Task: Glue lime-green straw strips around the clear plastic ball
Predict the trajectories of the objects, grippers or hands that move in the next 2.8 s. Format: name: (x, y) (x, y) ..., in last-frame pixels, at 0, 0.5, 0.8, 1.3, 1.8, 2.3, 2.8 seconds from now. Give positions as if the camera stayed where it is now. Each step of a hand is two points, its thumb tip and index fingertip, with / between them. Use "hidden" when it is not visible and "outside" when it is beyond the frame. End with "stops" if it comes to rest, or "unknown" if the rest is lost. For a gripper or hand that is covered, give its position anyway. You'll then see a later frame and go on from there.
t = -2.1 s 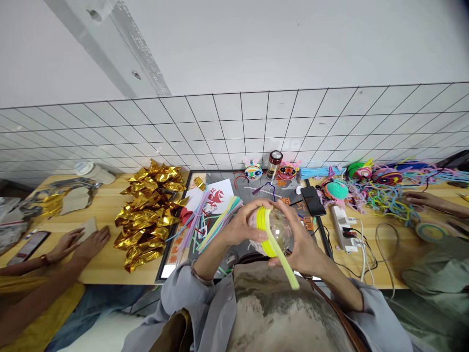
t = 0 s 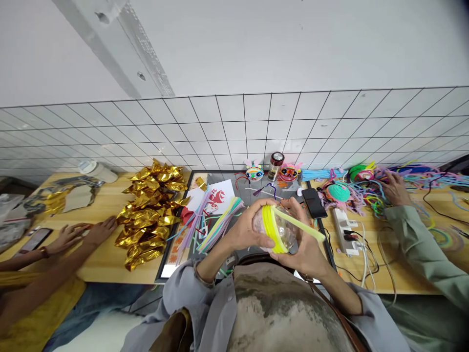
lime-green straw strip: (297, 224) (292, 208) (298, 212) (299, 218) (310, 230) (316, 218) (317, 214)
left hand: (276, 250)/(275, 207) (283, 256)/(276, 207) (283, 257)/(276, 208) (279, 248)/(274, 211) (278, 252)/(277, 213) (280, 255)/(277, 213) (281, 257)/(279, 215)
right hand: (269, 251)/(290, 198) (268, 248)/(287, 200) (265, 250)/(285, 200) (272, 247)/(279, 205) (282, 225)/(278, 216) (288, 219)/(281, 221) (288, 220)/(281, 223)

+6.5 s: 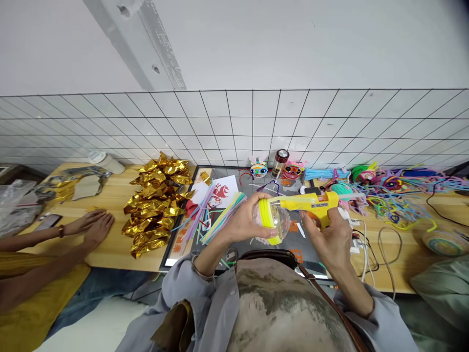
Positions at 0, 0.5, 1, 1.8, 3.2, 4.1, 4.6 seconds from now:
clear plastic ball with lime-green bands: (271, 221) (268, 220) (270, 228) stops
yellow hot glue gun: (314, 203) (315, 201) (314, 206) (317, 216) stops
left hand: (279, 235)/(271, 201) (276, 236)/(269, 199) (278, 245)/(269, 204) (272, 250)/(270, 207) (275, 248)/(271, 207) stops
right hand: (302, 211)/(316, 220) (301, 211)/(318, 222) (302, 217)/(317, 226) (303, 225)/(317, 235) (310, 226)/(326, 240) (313, 227)/(325, 242) (314, 227)/(330, 244)

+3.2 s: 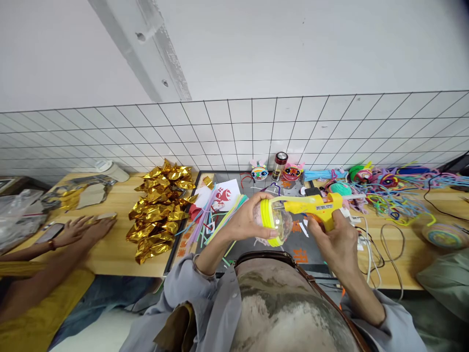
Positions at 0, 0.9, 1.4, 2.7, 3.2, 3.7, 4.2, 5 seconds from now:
right hand: (311, 217)/(327, 229) (314, 219)/(327, 232) (315, 218)/(332, 233) (314, 218)/(332, 233) (316, 219)/(332, 234) (316, 219)/(333, 234) (316, 219)/(333, 234) (307, 216)/(318, 222)

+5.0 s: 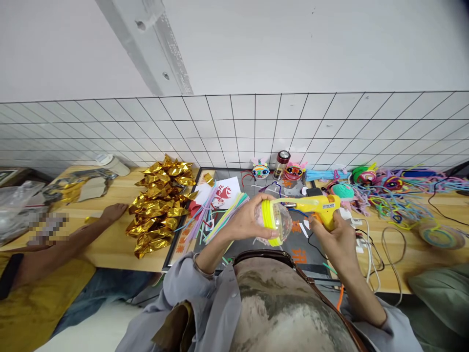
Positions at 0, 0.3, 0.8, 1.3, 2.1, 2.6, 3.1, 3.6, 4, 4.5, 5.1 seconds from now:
clear plastic ball with lime-green bands: (273, 222) (269, 219) (260, 207) (271, 216) (276, 224) stops
lime-green straw strip: (290, 200) (286, 196) (271, 179) (295, 198) (316, 221) (313, 228) (311, 232) (311, 233) (310, 233) (307, 238) (295, 244)
yellow hot glue gun: (318, 205) (304, 212) (291, 233) (294, 240) stops
left hand: (280, 238)/(274, 204) (277, 233)/(269, 201) (269, 217)/(254, 188) (279, 229)/(270, 198) (284, 239)/(277, 204) (285, 239)/(277, 203) (287, 240)/(278, 205) (288, 241)/(279, 206) (288, 240)/(279, 208) (289, 238)/(278, 208) (286, 232)/(277, 204)
right hand: (309, 217)/(319, 224) (306, 210)/(298, 218) (287, 236)/(290, 233) (296, 218)/(294, 214) (297, 220)/(291, 221) (295, 227)/(287, 226) (294, 231)/(285, 230) (294, 231)/(285, 230) (293, 231)/(285, 230) (290, 233)/(283, 230) (277, 254)/(272, 221)

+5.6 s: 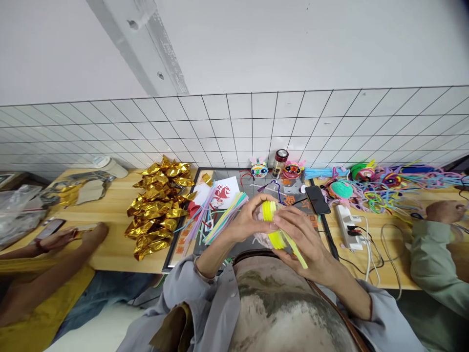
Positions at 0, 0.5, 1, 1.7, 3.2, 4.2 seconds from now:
clear plastic ball with lime-green bands: (273, 225) (273, 224) (272, 225) (272, 223) (267, 209) (275, 196)
lime-green straw strip: (292, 244) (293, 245) (293, 247) (292, 243) (295, 217) (302, 200)
left hand: (281, 232)/(275, 204) (282, 251)/(277, 203) (283, 246)/(276, 203) (282, 245)/(279, 206) (275, 229)/(275, 194) (285, 213)/(281, 181)
right hand: (277, 245)/(275, 219) (277, 244)/(277, 220) (277, 245)/(278, 220) (275, 242)/(278, 216) (283, 214)/(271, 201) (290, 199)/(279, 186)

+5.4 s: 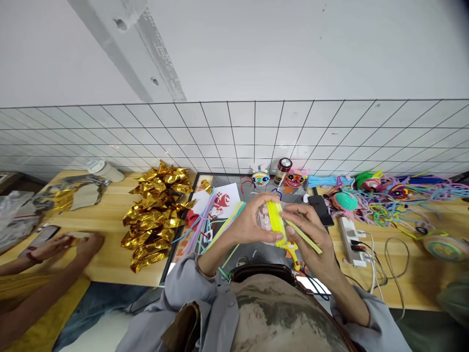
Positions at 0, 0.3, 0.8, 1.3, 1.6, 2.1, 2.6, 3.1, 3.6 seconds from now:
clear plastic ball with lime-green bands: (275, 223) (272, 226) (278, 233) (281, 244) (281, 244) (280, 243) (281, 246) (281, 256) (281, 260)
lime-green straw strip: (302, 234) (298, 230) (306, 241) (320, 261) (320, 262) (320, 259) (307, 249) (273, 248) (283, 251)
left hand: (284, 241)/(280, 204) (282, 245)/(277, 207) (287, 252)/(282, 213) (293, 266)/(289, 224) (293, 268)/(288, 224) (292, 268)/(288, 222) (290, 265)/(284, 220) (272, 276)/(277, 227) (274, 281)/(281, 231)
right hand: (288, 230)/(279, 214) (284, 233)/(280, 211) (294, 239)/(289, 226) (299, 249)/(289, 246) (300, 249)/(288, 247) (299, 248)/(288, 247) (295, 242)/(288, 233) (307, 244)/(292, 229) (307, 241)/(285, 231)

